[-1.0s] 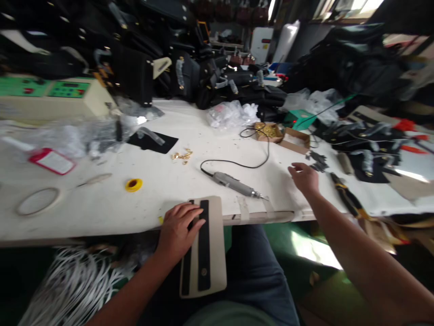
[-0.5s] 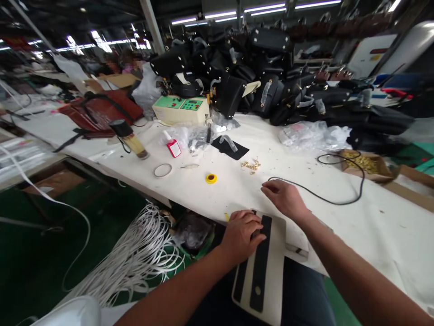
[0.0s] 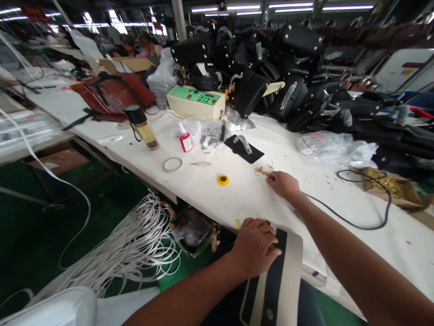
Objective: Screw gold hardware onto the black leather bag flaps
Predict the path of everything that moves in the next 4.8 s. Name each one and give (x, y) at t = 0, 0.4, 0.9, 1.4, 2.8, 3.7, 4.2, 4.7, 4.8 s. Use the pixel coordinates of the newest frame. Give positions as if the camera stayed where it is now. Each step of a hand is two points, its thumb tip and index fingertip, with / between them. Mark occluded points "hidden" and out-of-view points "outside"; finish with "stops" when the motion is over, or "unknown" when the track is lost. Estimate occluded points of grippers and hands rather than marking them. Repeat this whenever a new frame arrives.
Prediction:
black leather bag flap with beige striped back and wrapped handle: (273, 279) (273, 279) (273, 287) (272, 283) hidden hidden hidden (273, 290) (267, 289)
thin glue applicator with pale handle: (201, 164) (201, 164) (201, 164) (201, 164) (238, 178) (238, 180) (254, 188) (276, 199) (270, 195)
small gold handle fitting: (266, 175) (261, 188) (274, 216) (274, 229) hidden hidden hidden hidden hidden
left hand: (281, 253)/(278, 246) (281, 249)/(279, 244) (271, 232)/(276, 228) (276, 233)/(275, 232) unknown
right hand: (269, 180)/(268, 182) (261, 187)/(260, 187) (279, 214)/(276, 214) (276, 235)/(275, 231) (233, 180)/(234, 178) (231, 183)/(232, 181) unknown

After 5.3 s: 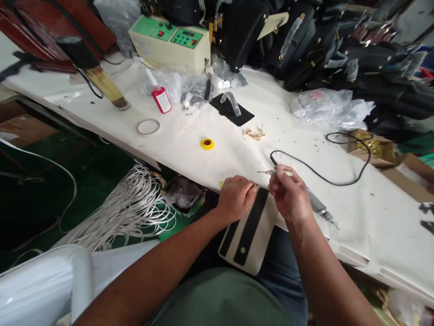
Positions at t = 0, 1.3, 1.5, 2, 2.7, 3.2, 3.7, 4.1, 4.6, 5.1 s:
thin glue applicator with pale handle: (273, 172) (278, 184) (278, 185) (278, 183) (270, 157) (225, 144) stops
small gold handle fitting: hidden (257, 187) (257, 188) (258, 187) (256, 193) (256, 191) (255, 192) (257, 188) (259, 186) (277, 228)
right hand: (277, 170)/(276, 170) (271, 182)/(272, 184) (271, 184)/(272, 184) (268, 182)/(271, 187) (266, 161)/(271, 155) (220, 146)/(218, 144) (220, 147)/(217, 138) (266, 183)/(264, 179) (265, 188)/(260, 187) (285, 233)/(275, 230)

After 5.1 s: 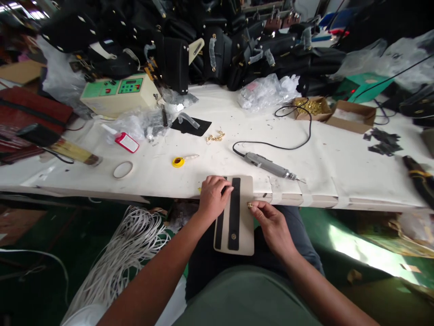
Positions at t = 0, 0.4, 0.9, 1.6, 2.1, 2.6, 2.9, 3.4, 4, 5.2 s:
black leather bag flap with beige striped back and wrapped handle: (235, 216) (226, 217) (216, 219) (222, 213) (226, 208) (231, 209) (231, 210) (234, 208) (236, 205) (239, 230)
small gold handle fitting: (250, 206) (230, 202) (229, 195) (227, 202) (231, 205) (237, 207) (238, 208) (238, 207) hidden hidden
left hand: (231, 188)/(231, 187) (218, 188)/(224, 194) (209, 194)/(213, 196) (223, 206)/(225, 203) (226, 211)/(227, 209) (232, 214)/(231, 211) (232, 214)/(230, 211) (234, 217)/(234, 207) (232, 215)/(234, 205) (239, 226)/(239, 202)
right hand: (254, 206)/(251, 208) (234, 205)/(229, 205) (230, 197)/(228, 196) (230, 205)/(229, 208) (233, 210)/(233, 212) (240, 213)/(240, 217) (240, 212)/(240, 216) (241, 214)/(239, 215) (236, 208)/(234, 212) (245, 201)/(240, 204)

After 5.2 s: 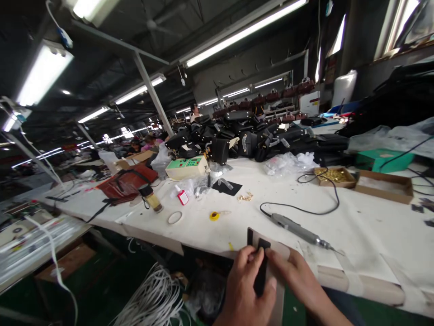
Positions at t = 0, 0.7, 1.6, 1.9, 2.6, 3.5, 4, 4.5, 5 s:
small metal screw: hidden hidden hidden hidden hidden hidden hidden (279, 236) (265, 239)
left hand: (265, 274)/(263, 246) (266, 245)/(262, 242) (265, 243)/(263, 238) (263, 242)/(262, 225) (266, 237)/(267, 234) (268, 244)/(268, 238) (270, 247)/(269, 238) stops
right hand: (267, 243)/(265, 251) (269, 241)/(274, 247) (270, 240)/(275, 244) (269, 240)/(274, 245) (283, 225)/(284, 220) (386, 218)/(396, 219) (394, 220)/(403, 218) (281, 232)/(287, 238) (266, 239)/(270, 244)

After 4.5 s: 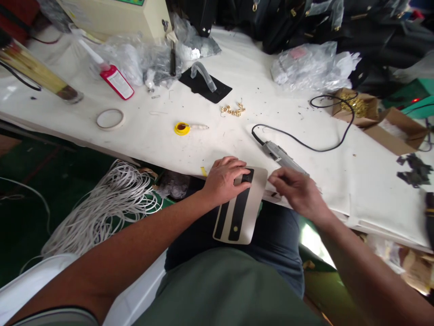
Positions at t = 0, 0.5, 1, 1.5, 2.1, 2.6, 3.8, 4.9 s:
gray electric screwdriver: (286, 161) (286, 161) (286, 161) (286, 161) (286, 161) (291, 155) (294, 150) (282, 152)
small metal screw: (269, 178) (246, 176) (244, 176) (247, 176) (248, 177) (248, 177) (246, 178) hidden
right hand: (275, 176)/(277, 181) (248, 177)/(250, 180) (247, 176)/(253, 179) (249, 176)/(252, 180) (260, 169)/(260, 177) (293, 161)/(289, 159) (252, 158)/(260, 173) (249, 157)/(254, 165)

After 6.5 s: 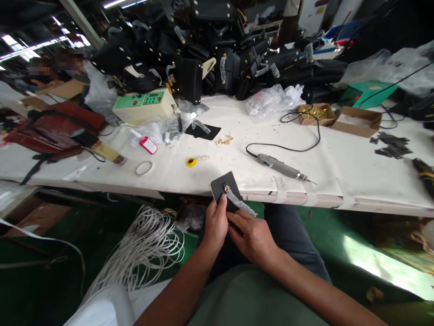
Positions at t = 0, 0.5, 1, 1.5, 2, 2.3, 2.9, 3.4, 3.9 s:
black leather bag flap with beige striped back and wrapped handle: (229, 206) (240, 211) (239, 213) (237, 221) (239, 216) (247, 201) (233, 191) (231, 191) (237, 198)
small gold handle fitting: (227, 188) (240, 191) (242, 188) (240, 187) (239, 186) (243, 172) (225, 162) (223, 164) (231, 171)
left hand: (225, 195)/(230, 194) (233, 196)/(241, 193) (230, 190)/(240, 194) (230, 191)/(238, 201) (226, 184)/(230, 187) (241, 196)/(247, 196) (232, 192)/(235, 196) (229, 191)/(232, 197) (235, 193)/(237, 201)
right hand: (231, 228)/(222, 219) (238, 194)/(239, 189) (242, 191)/(240, 190) (245, 198)/(236, 196) (256, 197)/(258, 185) (258, 183)/(261, 186) (249, 216)/(250, 214) (247, 215)/(242, 211) (252, 224)/(240, 222)

